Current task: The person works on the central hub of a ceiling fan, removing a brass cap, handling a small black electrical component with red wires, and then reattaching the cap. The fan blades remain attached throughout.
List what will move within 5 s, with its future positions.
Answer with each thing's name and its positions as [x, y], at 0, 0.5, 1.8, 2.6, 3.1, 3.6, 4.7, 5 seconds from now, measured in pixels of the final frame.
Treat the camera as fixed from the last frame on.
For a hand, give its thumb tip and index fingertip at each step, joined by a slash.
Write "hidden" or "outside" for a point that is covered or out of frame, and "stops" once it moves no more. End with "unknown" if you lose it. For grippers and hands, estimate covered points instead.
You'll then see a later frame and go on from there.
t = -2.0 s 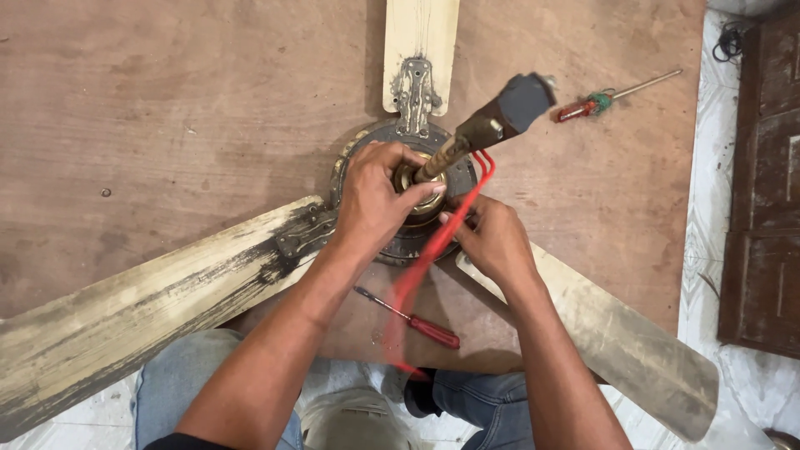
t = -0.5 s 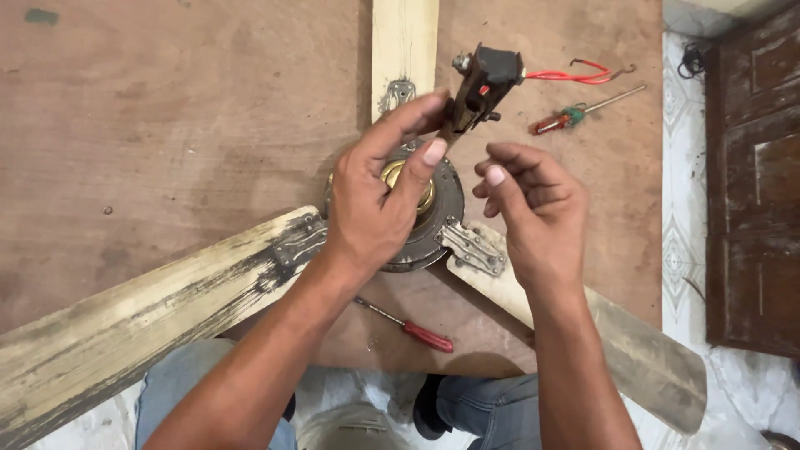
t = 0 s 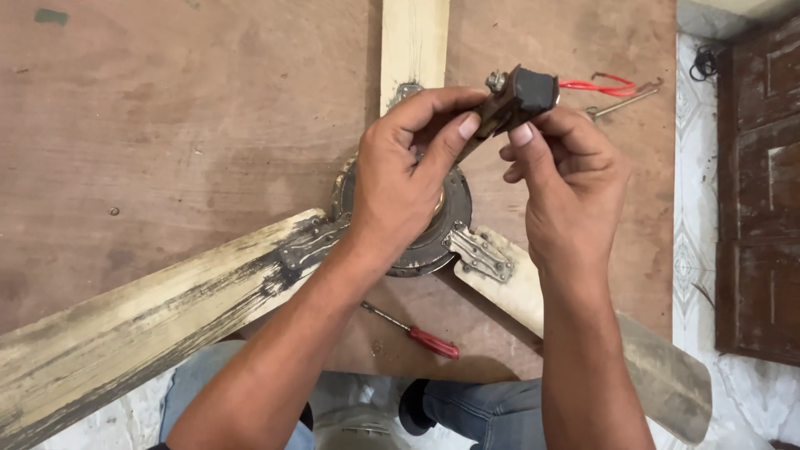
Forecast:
fan downrod with black shackle and red wires: [502, 112] [497, 106] [496, 108] [490, 106] [496, 108] [498, 106] [484, 117] [476, 118]
left hand: [472, 115]/[484, 93] [463, 120]/[472, 98] [458, 121]/[466, 100] [454, 120]/[462, 97] [456, 122]/[463, 104] [461, 121]/[467, 111] [471, 165]/[447, 134] [454, 177]/[466, 134]
right hand: [519, 127]/[518, 114] [518, 114]/[496, 125] [502, 131]/[503, 129] [501, 129]/[502, 135] [503, 132]/[501, 134] [507, 126]/[504, 131] [469, 166]/[463, 163] [480, 165]/[480, 158]

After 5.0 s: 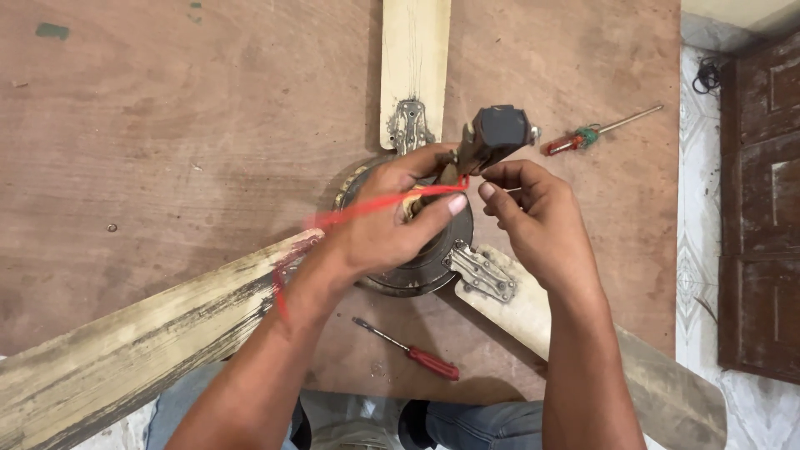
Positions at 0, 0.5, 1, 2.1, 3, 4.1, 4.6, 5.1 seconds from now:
fan downrod with black shackle and red wires: [482, 148] [477, 137] [481, 139] [503, 144] [472, 144] [496, 139] stops
thin metal cotter pin: [511, 190] hidden hidden hidden hidden [490, 167] [486, 173] hidden
left hand: [460, 206]/[472, 162] [458, 186]/[455, 150] [460, 189]/[460, 152] [466, 188]/[472, 152] [443, 196]/[460, 164] [460, 186]/[464, 157] [466, 170]/[470, 133] [455, 157]/[464, 135]
right hand: [486, 189]/[485, 181] [594, 259]/[554, 210] [547, 233]/[546, 203] [501, 215]/[514, 166] [471, 245]/[477, 197] [507, 169]/[514, 136] [511, 164]/[508, 151] [500, 159]/[501, 158]

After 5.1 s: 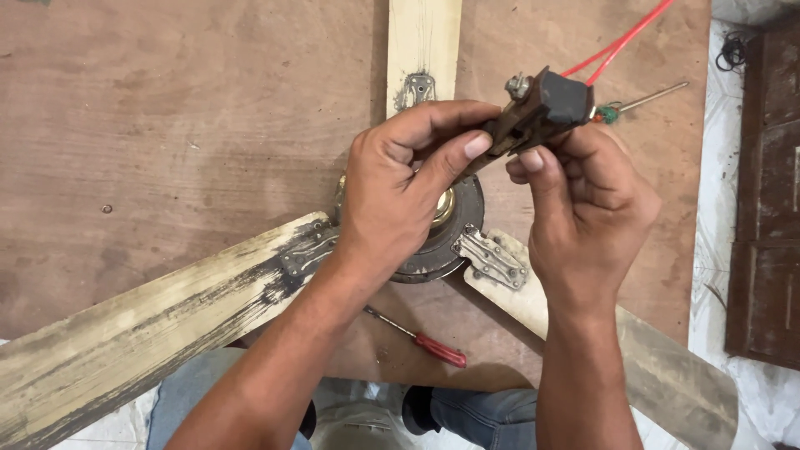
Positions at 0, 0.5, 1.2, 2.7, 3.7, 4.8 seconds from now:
fan downrod with black shackle and red wires: [525, 122] [530, 123] [535, 116] [530, 117] [521, 120] [522, 103]
left hand: [481, 138]/[492, 112] [486, 140]/[496, 110] [502, 145]/[500, 113] [495, 146]/[496, 116] [495, 147]/[503, 103] [497, 129]/[503, 84]
right hand: [530, 140]/[532, 139] [538, 153]/[547, 134] [540, 150]/[553, 129] [536, 150]/[538, 124] [536, 136]/[524, 125] [538, 122]/[527, 116]

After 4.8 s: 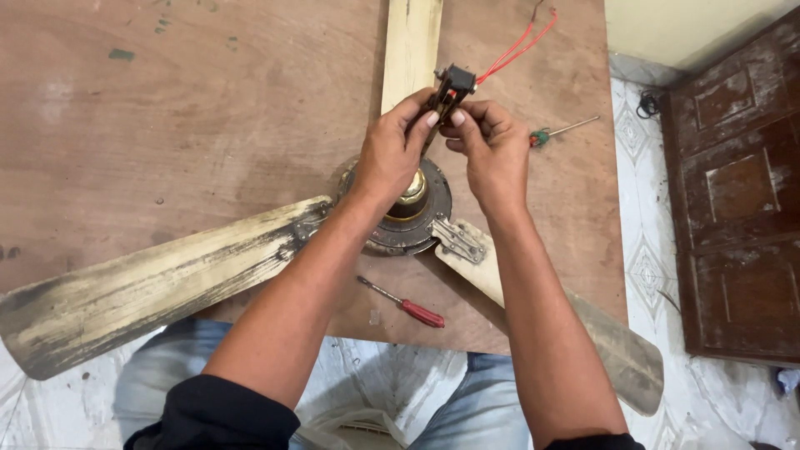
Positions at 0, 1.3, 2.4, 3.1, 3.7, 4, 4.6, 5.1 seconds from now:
right hand: [458, 111]/[452, 110] [455, 101]/[448, 92] [459, 119]/[457, 110] [461, 122]/[458, 112] [462, 123]/[462, 112] [462, 122]/[461, 114] [464, 120]/[465, 113] [460, 128]/[465, 110]

